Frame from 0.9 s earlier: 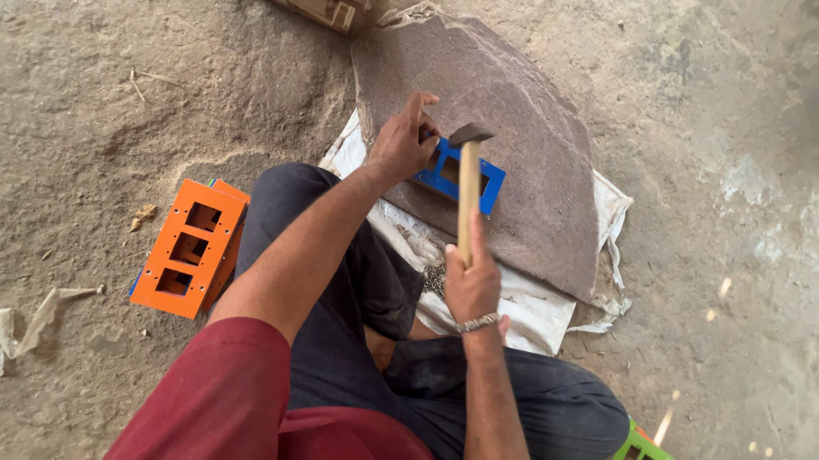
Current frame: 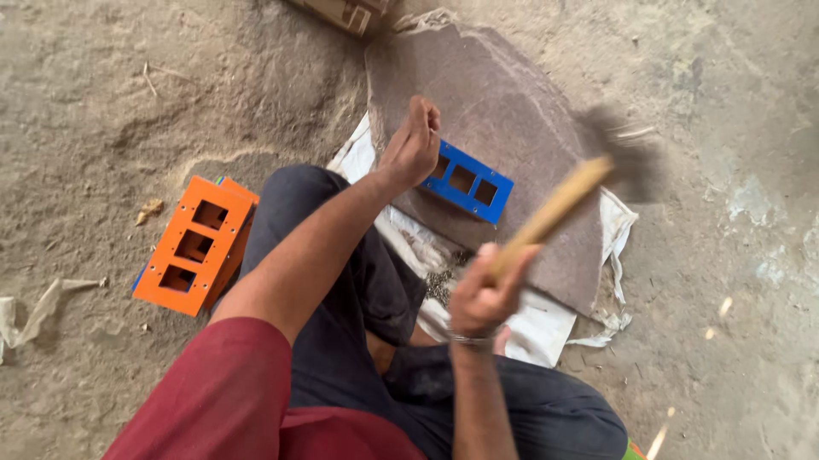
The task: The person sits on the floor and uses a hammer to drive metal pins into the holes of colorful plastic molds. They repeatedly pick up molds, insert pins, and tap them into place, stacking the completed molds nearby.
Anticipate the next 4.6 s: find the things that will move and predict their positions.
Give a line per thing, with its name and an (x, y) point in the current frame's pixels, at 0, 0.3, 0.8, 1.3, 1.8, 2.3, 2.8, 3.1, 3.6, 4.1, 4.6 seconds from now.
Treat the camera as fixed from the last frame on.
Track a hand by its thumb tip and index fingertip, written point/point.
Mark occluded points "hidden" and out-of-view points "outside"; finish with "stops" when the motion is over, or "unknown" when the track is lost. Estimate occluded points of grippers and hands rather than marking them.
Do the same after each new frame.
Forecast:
wooden-handled hammer: (558, 204) (505, 213) (515, 276) (515, 273) (515, 270) (487, 237) (522, 247) (519, 270) (515, 270) (496, 256) (508, 265)
blue three-hole mold: (463, 180) (463, 180) (450, 142) (451, 176) (469, 195) (473, 195) (469, 184) (459, 172) (448, 185) stops
left hand: (431, 127)/(431, 115) (435, 125)/(439, 115) (444, 180)/(442, 121) (428, 189)/(476, 154) (453, 211)/(459, 156) (456, 210)/(453, 177) (457, 198)/(470, 151) (442, 197)/(468, 151) (438, 296)/(442, 291) (440, 294)/(440, 288) (461, 243)/(456, 235)
right hand: (483, 248)/(526, 239) (470, 260)/(507, 235) (480, 298)/(519, 280) (483, 292)/(518, 275) (478, 297)/(517, 276) (463, 296)/(492, 264) (484, 298)/(529, 272) (487, 293)/(524, 274) (483, 294)/(520, 272) (467, 285)/(510, 260) (474, 290)/(514, 267)

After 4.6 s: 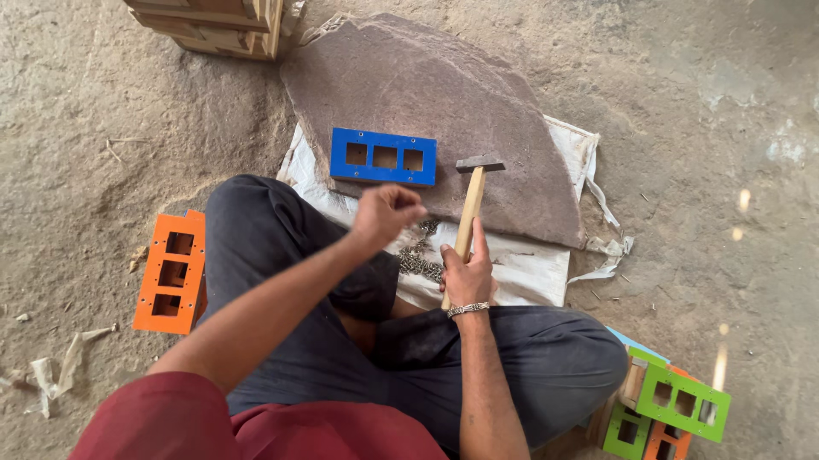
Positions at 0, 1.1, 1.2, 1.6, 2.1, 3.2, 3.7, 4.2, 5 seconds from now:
wooden-handled hammer: (468, 215) (466, 200) (458, 196) (445, 185) (447, 178) (458, 169) (460, 161) (481, 188) (508, 227)
blue three-hole mold: (384, 157) (384, 157) (384, 157) (384, 157) (384, 157) (384, 157) (384, 157) (384, 157) (423, 163)
left hand: (422, 211)/(418, 205) (417, 148)/(421, 143) (416, 146)/(421, 144) (417, 145)/(420, 122) (414, 149)/(411, 112) (406, 140)/(401, 113) (408, 137)/(401, 115) (406, 135)/(402, 109) (383, 175)/(420, 134)
right hand: (442, 247)/(477, 216) (440, 251)/(475, 218) (437, 251)/(469, 216) (431, 244)/(455, 206) (435, 238)/(456, 199) (444, 235)/(472, 203) (445, 224)/(468, 192) (456, 240)/(491, 201) (484, 240)/(515, 228)

